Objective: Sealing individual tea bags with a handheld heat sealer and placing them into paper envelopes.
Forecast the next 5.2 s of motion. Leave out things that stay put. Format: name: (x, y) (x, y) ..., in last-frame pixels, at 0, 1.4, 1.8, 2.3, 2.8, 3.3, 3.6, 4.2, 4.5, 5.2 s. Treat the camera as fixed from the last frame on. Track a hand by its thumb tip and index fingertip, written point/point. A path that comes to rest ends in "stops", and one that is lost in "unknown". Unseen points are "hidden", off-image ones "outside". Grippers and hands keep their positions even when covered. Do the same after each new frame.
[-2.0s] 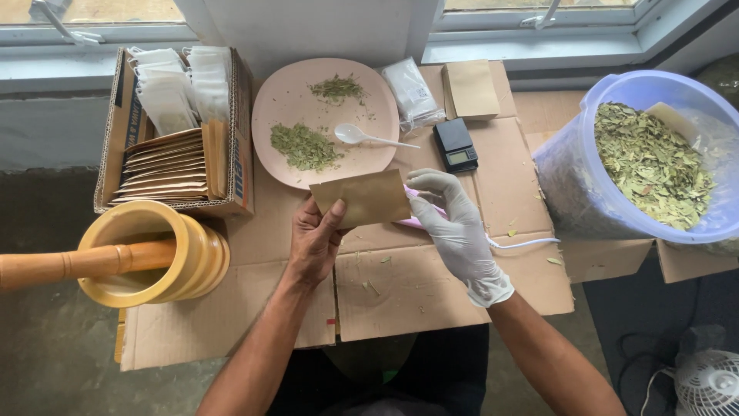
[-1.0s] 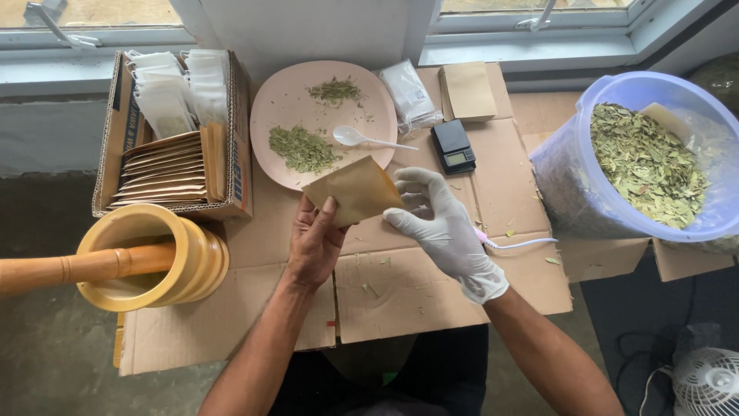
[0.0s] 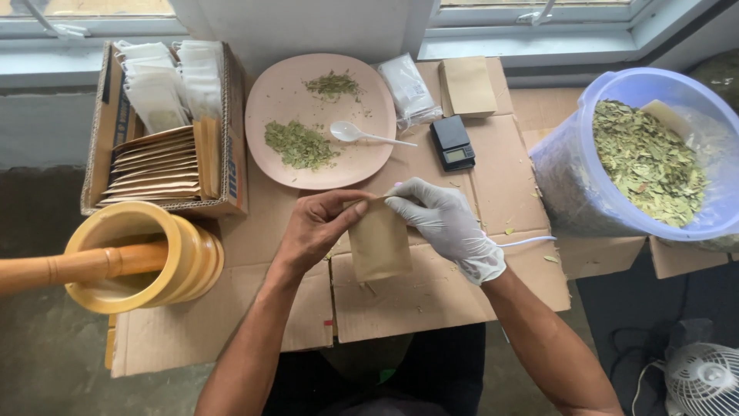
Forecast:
brown paper envelope: (379, 239) (366, 260) (369, 268) (361, 265) (368, 242) (349, 226) (358, 229) (369, 240) stops
pink handheld heat sealer: (447, 220) (447, 220) (447, 220) (447, 220) (447, 220) (432, 216) (449, 205) (408, 224) stops
left hand: (373, 206)/(377, 193) (369, 220)/(368, 217) (374, 231)/(371, 224) (352, 221)/(354, 222) (379, 233)/(378, 231) (353, 218)/(353, 208) (361, 227)/(360, 216) (377, 241)/(378, 226) stops
right hand: (388, 206)/(387, 200) (379, 227)/(382, 220) (379, 227)/(379, 229) (385, 227)/(383, 229) (390, 215)/(389, 214) (420, 244)/(439, 191) (442, 227)/(454, 194) (407, 249)/(411, 211) (404, 247)/(408, 216) (404, 241)/(407, 223)

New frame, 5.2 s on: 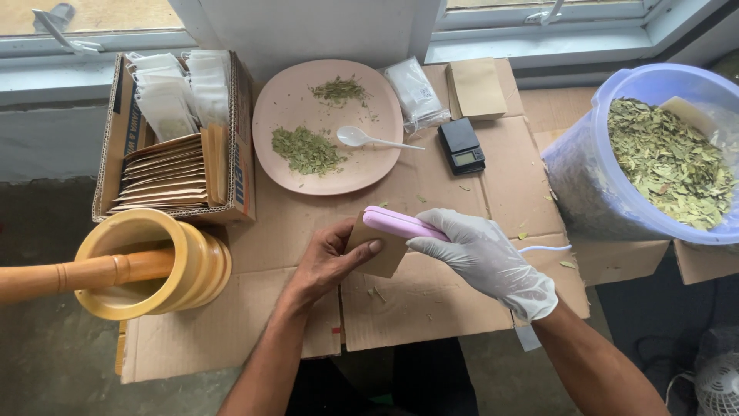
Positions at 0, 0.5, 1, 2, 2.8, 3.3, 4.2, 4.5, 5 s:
brown paper envelope: (378, 247) (379, 238) (372, 228) (370, 219) (369, 220) (367, 221) stops
pink handheld heat sealer: (413, 229) (414, 218) (411, 208) (405, 200) (403, 199) (402, 200) stops
left hand: (389, 246)/(388, 234) (376, 235)/(376, 243) (389, 233)/(376, 248) (387, 221)/(378, 230) (381, 224)/(373, 233) stops
right hand: (411, 246)/(415, 227) (411, 230)/(412, 220) (406, 217)/(406, 210) (402, 209)/(401, 207) stops

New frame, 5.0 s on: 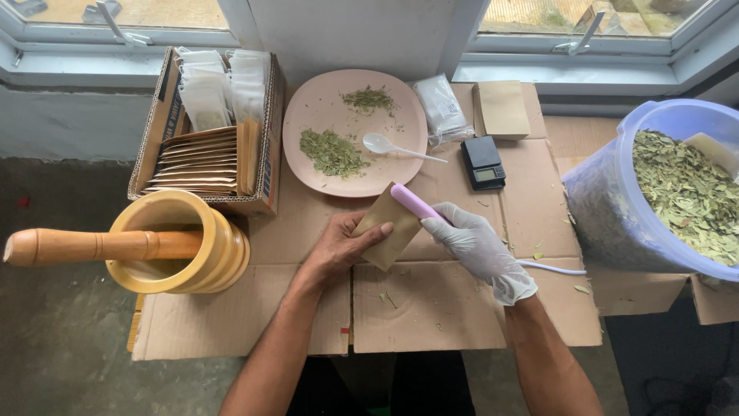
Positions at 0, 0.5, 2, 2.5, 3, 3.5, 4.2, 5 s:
brown paper envelope: (387, 228) (390, 223) (376, 208) (385, 203) (397, 240) (205, 64) (215, 99) (213, 125)
pink handheld heat sealer: (423, 209) (465, 191) (460, 228) stops
left hand: (398, 228)/(388, 238) (392, 225)/(385, 234) (370, 208)/(371, 189) (376, 228)/(390, 198) (363, 232)/(370, 247) (182, 57)/(174, 47) (196, 82)/(206, 83) (174, 133)/(212, 140)
right hand: (424, 218)/(421, 217) (458, 204)/(462, 178) (393, 235)/(390, 222) (410, 229)/(410, 210) (408, 246)/(403, 230) (443, 264)/(439, 244) stops

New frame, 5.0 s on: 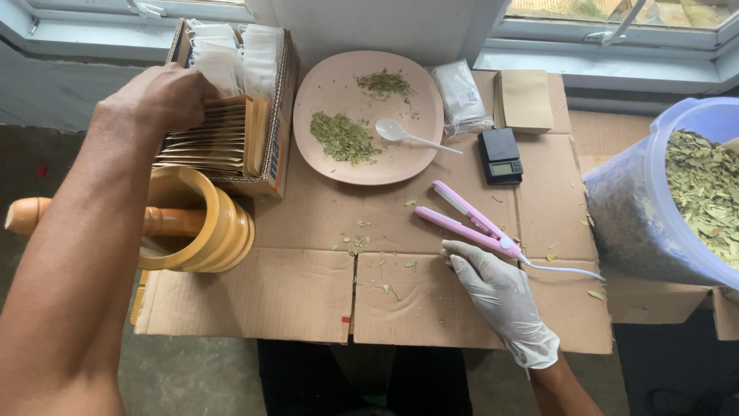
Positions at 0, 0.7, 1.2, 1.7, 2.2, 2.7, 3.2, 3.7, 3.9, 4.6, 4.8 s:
left hand: (181, 108)/(220, 117) (197, 83)/(224, 87) (200, 66)/(198, 44) (212, 83)/(194, 56) (203, 57)/(201, 56) (212, 83)/(206, 73) (207, 78)/(216, 56) (202, 67)/(215, 71) (204, 62)/(217, 65) (219, 102)/(216, 80) (215, 91)/(216, 70)

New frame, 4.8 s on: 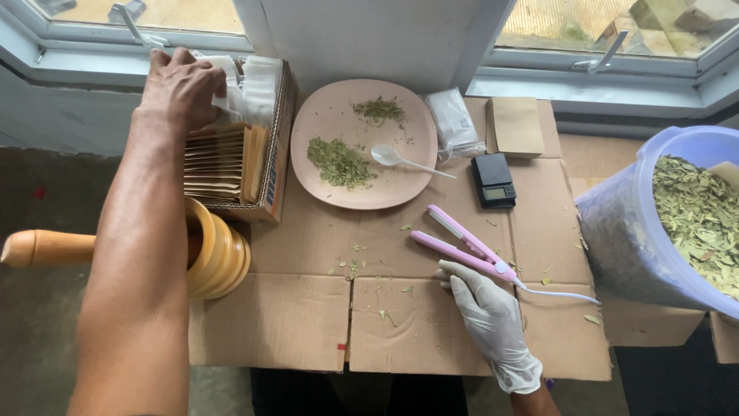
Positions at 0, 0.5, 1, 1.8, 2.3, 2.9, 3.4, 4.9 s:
white tea bag: hidden hidden hidden hidden hidden (207, 81) hidden (396, 249)
left hand: (216, 117)/(217, 97) (190, 92)/(208, 77) (195, 85)/(212, 83) (205, 88)/(203, 57) (215, 106)/(215, 94) (201, 59)/(198, 72) unknown
right hand: (456, 281)/(445, 264) (456, 280)/(445, 263) (455, 280)/(444, 265) (455, 281)/(444, 265) (455, 280)/(445, 264) (455, 281)/(445, 264) (458, 279)/(447, 263) (401, 272)/(408, 260)

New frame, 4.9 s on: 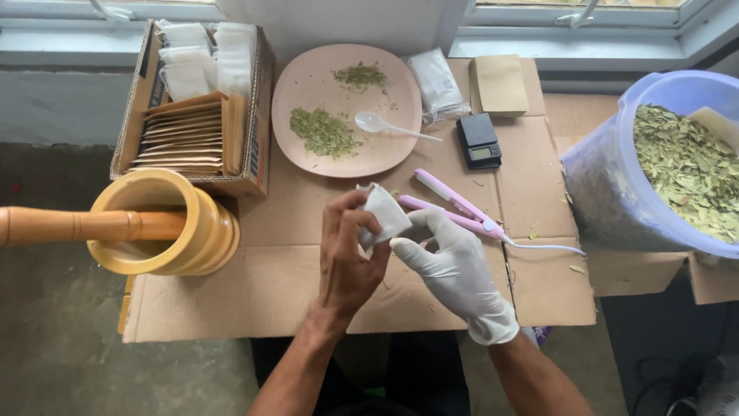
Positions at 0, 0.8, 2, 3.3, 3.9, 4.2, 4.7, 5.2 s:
pink handheld heat sealer: (456, 208) (456, 208) (422, 241) (408, 241) stops
white tea bag: (383, 215) (367, 230) (377, 237) (378, 247) stops
left hand: (386, 231)/(373, 231) (371, 235)/(374, 233) (382, 249)/(385, 235) (386, 252)/(396, 236) (384, 249)/(393, 241) stops
right hand: (389, 237)/(396, 226) (419, 214)/(429, 188) (425, 262)/(428, 223) (414, 255)/(414, 236) stops

